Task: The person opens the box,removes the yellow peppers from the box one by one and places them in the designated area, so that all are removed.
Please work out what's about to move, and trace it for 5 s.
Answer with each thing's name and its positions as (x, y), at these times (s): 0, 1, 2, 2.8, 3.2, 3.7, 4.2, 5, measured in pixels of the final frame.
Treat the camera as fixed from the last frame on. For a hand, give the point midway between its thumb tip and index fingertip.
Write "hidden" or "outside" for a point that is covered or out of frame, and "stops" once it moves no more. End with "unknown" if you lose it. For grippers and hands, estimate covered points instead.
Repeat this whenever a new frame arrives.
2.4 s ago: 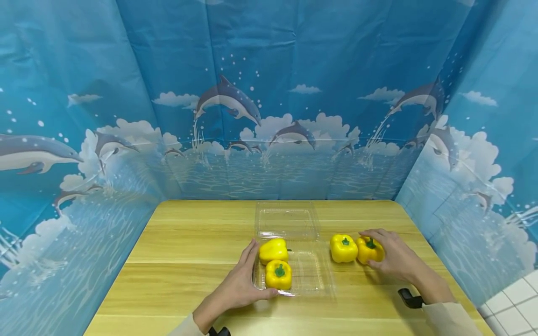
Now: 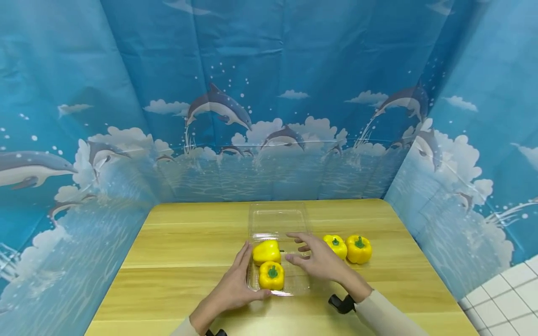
light yellow bell pepper: (266, 252) (266, 252) (266, 249) (269, 247) (270, 246) (271, 244) (275, 244) (278, 246)
right hand: (293, 244) (278, 246) (278, 244) (280, 242) (282, 240) (283, 238) (286, 238) (290, 244)

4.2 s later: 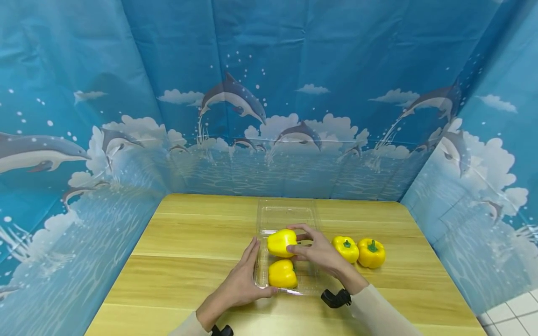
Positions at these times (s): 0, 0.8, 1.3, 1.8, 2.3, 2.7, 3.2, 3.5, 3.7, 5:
light yellow bell pepper: (282, 244) (286, 246) (291, 250) (302, 254) (313, 257) (321, 256) (329, 257) (335, 257) (339, 258) (351, 270)
right hand: (294, 238) (298, 244) (303, 248) (311, 252) (318, 253) (325, 252) (334, 254) (339, 255) (342, 255) (354, 266)

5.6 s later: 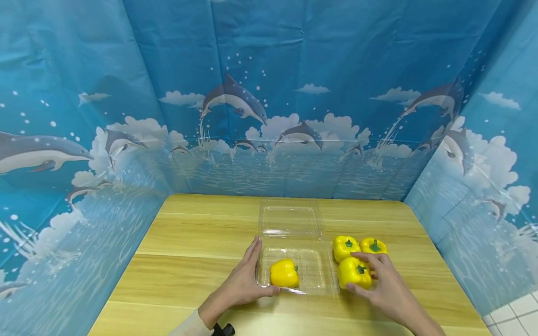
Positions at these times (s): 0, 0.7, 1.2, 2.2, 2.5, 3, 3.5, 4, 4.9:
right hand: (356, 271) (355, 274) (355, 276) (354, 276) (353, 276) (350, 273) (337, 267) (323, 262) (299, 262)

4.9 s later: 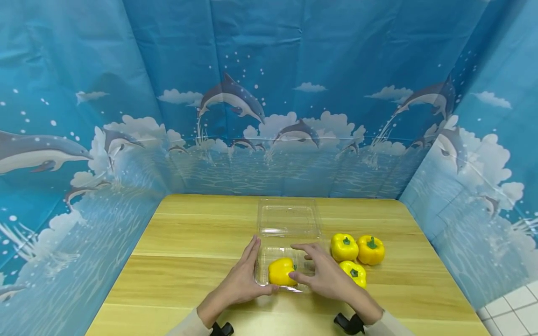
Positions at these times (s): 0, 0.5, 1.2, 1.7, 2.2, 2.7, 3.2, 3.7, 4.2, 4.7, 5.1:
golden yellow bell pepper: (282, 272) (283, 271) (283, 271) (284, 269) (285, 267) (289, 266) (294, 264) (305, 261) (316, 260) (327, 257) (337, 255)
right hand: (298, 260) (292, 262) (289, 265) (290, 263) (293, 263) (296, 264) (303, 266) (313, 261) (323, 259) (337, 257) (345, 253)

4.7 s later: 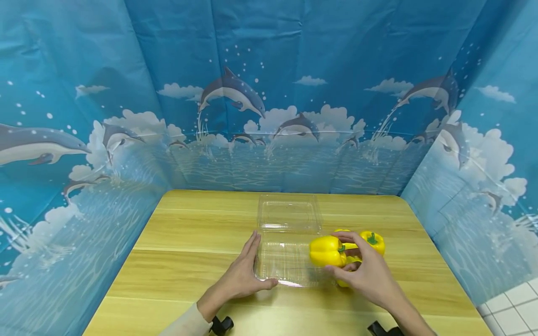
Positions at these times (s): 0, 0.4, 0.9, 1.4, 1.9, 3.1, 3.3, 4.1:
golden yellow bell pepper: (327, 252) (337, 250) (351, 247) (368, 249) (378, 252) (386, 268) (385, 271) (378, 271)
right hand: (336, 251) (345, 248) (360, 243) (374, 244) (384, 246) (390, 261) (388, 266) (383, 269)

